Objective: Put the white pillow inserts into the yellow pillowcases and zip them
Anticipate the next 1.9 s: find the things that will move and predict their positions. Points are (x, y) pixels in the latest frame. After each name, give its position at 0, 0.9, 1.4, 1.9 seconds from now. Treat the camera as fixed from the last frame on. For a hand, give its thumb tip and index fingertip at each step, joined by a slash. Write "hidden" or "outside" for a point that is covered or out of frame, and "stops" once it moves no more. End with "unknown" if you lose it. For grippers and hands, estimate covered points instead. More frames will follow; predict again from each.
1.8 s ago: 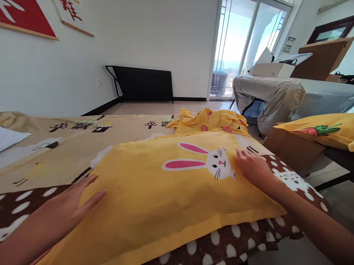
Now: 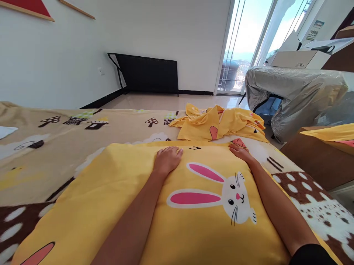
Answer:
stuffed yellow bunny pillow: (174, 202) (177, 199) (170, 196) (173, 188)
left hand: (181, 150)/(180, 153) (181, 151)/(180, 150) (123, 153)/(123, 156) (135, 153)/(135, 145)
right hand: (231, 148)/(228, 147) (212, 153)/(207, 148) (228, 148)/(225, 148) (228, 145)/(227, 137)

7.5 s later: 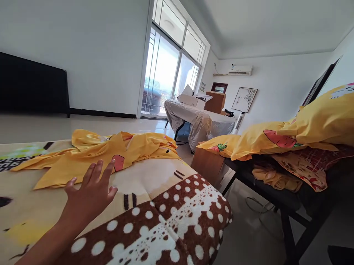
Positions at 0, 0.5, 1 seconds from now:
left hand: (111, 180)/(113, 163) (75, 195)/(78, 178) (71, 252)/(77, 230)

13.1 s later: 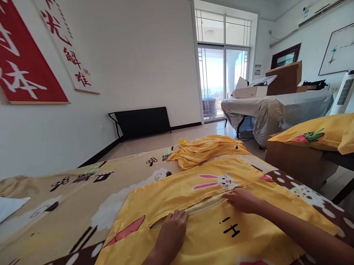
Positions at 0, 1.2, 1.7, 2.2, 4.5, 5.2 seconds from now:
right hand: (230, 199)/(226, 200) (280, 217)/(273, 199) unknown

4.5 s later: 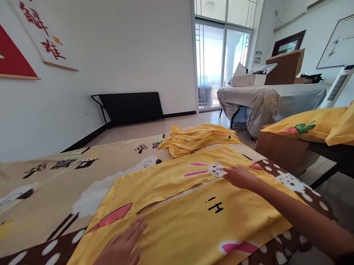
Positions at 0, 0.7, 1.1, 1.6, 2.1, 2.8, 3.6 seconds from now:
left hand: (150, 228)/(157, 211) (115, 211)/(122, 198) (166, 177)/(167, 170) (138, 180)/(134, 174) unknown
right hand: (224, 177)/(223, 177) (229, 159)/(229, 153) (183, 169)/(180, 166) (213, 156)/(212, 150) (223, 151)/(225, 144) (200, 176)/(197, 170) (205, 194)/(198, 188)

